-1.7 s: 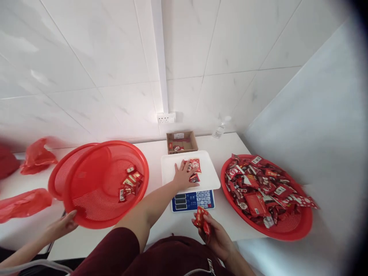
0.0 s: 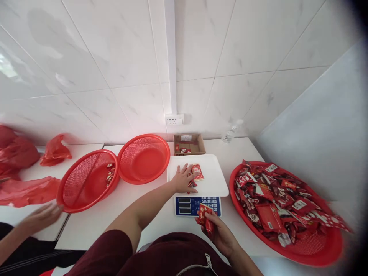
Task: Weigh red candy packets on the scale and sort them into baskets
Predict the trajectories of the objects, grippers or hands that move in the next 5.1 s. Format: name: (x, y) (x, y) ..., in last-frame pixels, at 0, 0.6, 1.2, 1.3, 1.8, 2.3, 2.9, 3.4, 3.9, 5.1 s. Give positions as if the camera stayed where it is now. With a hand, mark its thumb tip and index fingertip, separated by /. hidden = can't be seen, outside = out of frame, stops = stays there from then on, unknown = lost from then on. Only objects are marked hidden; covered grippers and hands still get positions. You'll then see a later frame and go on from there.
red plastic basket: (144, 159) (144, 159) (144, 159) (144, 159) (144, 159) (134, 156) stops
bunch of red candy packets: (193, 176) (183, 159) (146, 168) stops
pair of red candy packets: (205, 219) (207, 218) (203, 219) (204, 219) (202, 195) (193, 174) stops
handful of red candy packets: hidden hidden hidden hidden hidden hidden hidden hidden (281, 193) (205, 206)
left hand: (198, 192)/(199, 173) (183, 157)/(185, 156) (185, 183)/(185, 167) (190, 184)/(190, 171) (162, 164)/(158, 157) (145, 174)/(144, 167) (181, 196)/(180, 184) (181, 201)/(181, 189) (183, 199)/(182, 188) (198, 194)/(213, 205)
right hand: (203, 212)/(204, 210) (204, 212)/(205, 210) (201, 213)/(201, 210) (202, 212)/(202, 210) (202, 190)/(203, 186) (209, 179)/(214, 167) (274, 205)/(292, 211) (281, 212)/(292, 209) (273, 192)/(281, 185) (204, 199)/(204, 193)

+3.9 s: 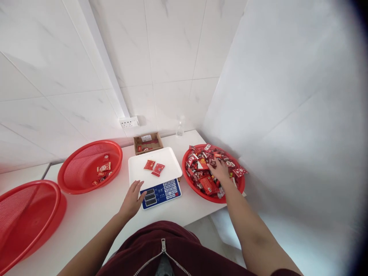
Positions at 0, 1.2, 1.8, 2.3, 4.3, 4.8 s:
red plastic basket: (24, 224) (24, 224) (24, 224) (24, 224) outside (62, 174)
red plastic basket: (90, 166) (90, 166) (90, 166) (90, 166) (92, 200) (59, 259)
handful of red candy packets: (214, 163) (163, 188) (148, 180) (141, 177) (168, 207) (167, 206)
left hand: (144, 191)/(144, 182) (155, 181)/(167, 186) (141, 176)/(141, 174) (136, 174)/(134, 173) (62, 207)/(56, 194) (62, 208)/(79, 196)
right hand: (209, 164)/(214, 158) (157, 182)/(159, 178) (162, 169)/(160, 163) (176, 180)/(174, 176) (164, 201)/(164, 201) (162, 200)/(163, 199)

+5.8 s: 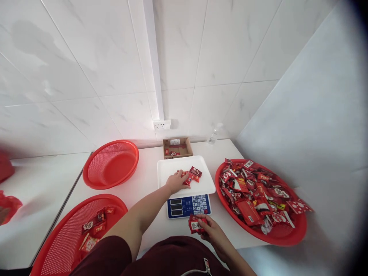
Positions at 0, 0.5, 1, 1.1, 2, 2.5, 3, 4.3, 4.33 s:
red plastic basket: (111, 163) (111, 163) (111, 163) (111, 163) (111, 163) (126, 168) stops
pair of red candy packets: (187, 178) (138, 158) (122, 182) stops
handful of red candy packets: (196, 224) (195, 223) (194, 222) (194, 223) (197, 202) (179, 180) stops
left hand: (190, 187)/(188, 175) (141, 162)/(140, 158) (154, 169)/(150, 164) (168, 172)/(165, 163) (152, 169)/(150, 161) (142, 184)/(142, 177) (158, 187)/(159, 179) (168, 192)/(169, 184) (168, 192)/(168, 185)
right hand: (197, 218)/(196, 217) (195, 217)/(193, 216) (195, 217)/(193, 216) (194, 217)/(193, 217) (196, 198)/(196, 196) (238, 186)/(241, 176) (260, 197)/(254, 188) (256, 190)/(255, 184) (258, 189)/(256, 185)

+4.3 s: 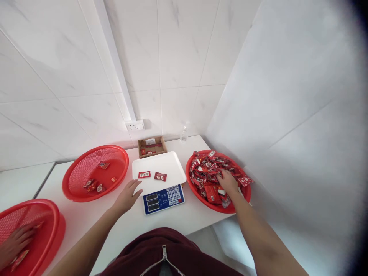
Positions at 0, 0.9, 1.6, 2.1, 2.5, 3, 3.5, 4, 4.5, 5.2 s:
red plastic basket: (95, 173) (95, 173) (95, 173) (95, 173) (95, 173) (95, 173) (95, 173) (95, 173) (92, 221) (22, 267)
red plastic basket: (24, 242) (24, 242) (24, 242) (24, 242) (24, 242) (24, 242) (24, 242) outside (6, 222) (96, 168)
handful of red and white candy packets: hidden (154, 194) (145, 184) (141, 183) (140, 186) stops
red KitKat packets: hidden (167, 209) (170, 203) (178, 209) (179, 213) (175, 216) (175, 216) (174, 217) (172, 218) (172, 219)
left hand: (141, 189)/(142, 182) (160, 190)/(163, 191) (148, 185)/(146, 183) (146, 184)/(137, 177) (145, 203)/(144, 195) (151, 217)/(154, 219) (130, 201)/(132, 199) (79, 199)/(48, 202) (59, 218)/(60, 194) (80, 196)/(82, 187)
right hand: (218, 173)/(217, 171) (157, 199)/(157, 200) (162, 192)/(163, 193) (171, 197)/(172, 199) (172, 199)/(172, 202) (168, 201)/(169, 205) (169, 202)/(169, 205) (167, 202)/(169, 206) stops

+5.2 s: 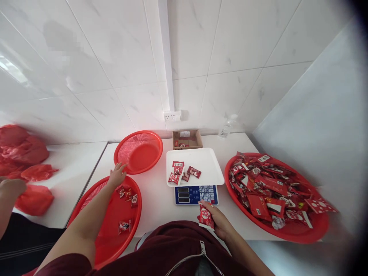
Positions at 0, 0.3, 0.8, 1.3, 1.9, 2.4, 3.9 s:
handful of red candy packets: (186, 169) (186, 169) (186, 169) (186, 169) (186, 169) (193, 170) (150, 157)
handful of red and white candy packets: (175, 176) (175, 176) (175, 176) (182, 167) (138, 161) stops
red KitKat packets: (206, 217) (207, 216) (206, 216) (207, 217) (204, 215) (210, 219) (194, 166)
left hand: (125, 172)/(126, 165) (133, 176)/(126, 164) (161, 178)/(162, 164) (188, 174)/(187, 167) (169, 158)/(164, 150) (200, 174)/(200, 170) (186, 175)/(183, 163)
right hand: (199, 200)/(201, 205) (201, 200)/(202, 205) (200, 199)/(201, 204) (201, 200)/(203, 205) (198, 199)/(202, 204) (204, 200)/(206, 207) (208, 165)/(208, 162)

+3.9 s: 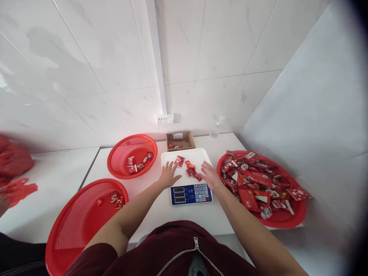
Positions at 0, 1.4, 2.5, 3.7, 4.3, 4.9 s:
red and cream candy packets: hidden (267, 183) (182, 172) stops
small red candy packet: hidden hidden (203, 169) (201, 190) (187, 181) (187, 181)
left hand: (182, 175)/(179, 164) (179, 192)/(181, 186) (174, 197)/(175, 191) (173, 195)/(176, 190) (166, 192)/(168, 193) (162, 199)/(164, 196)
right hand: (202, 164)/(202, 161) (264, 184)/(265, 186) (204, 170)/(205, 171) (201, 189)/(203, 191) (206, 203)/(208, 208) (206, 230)/(205, 231)

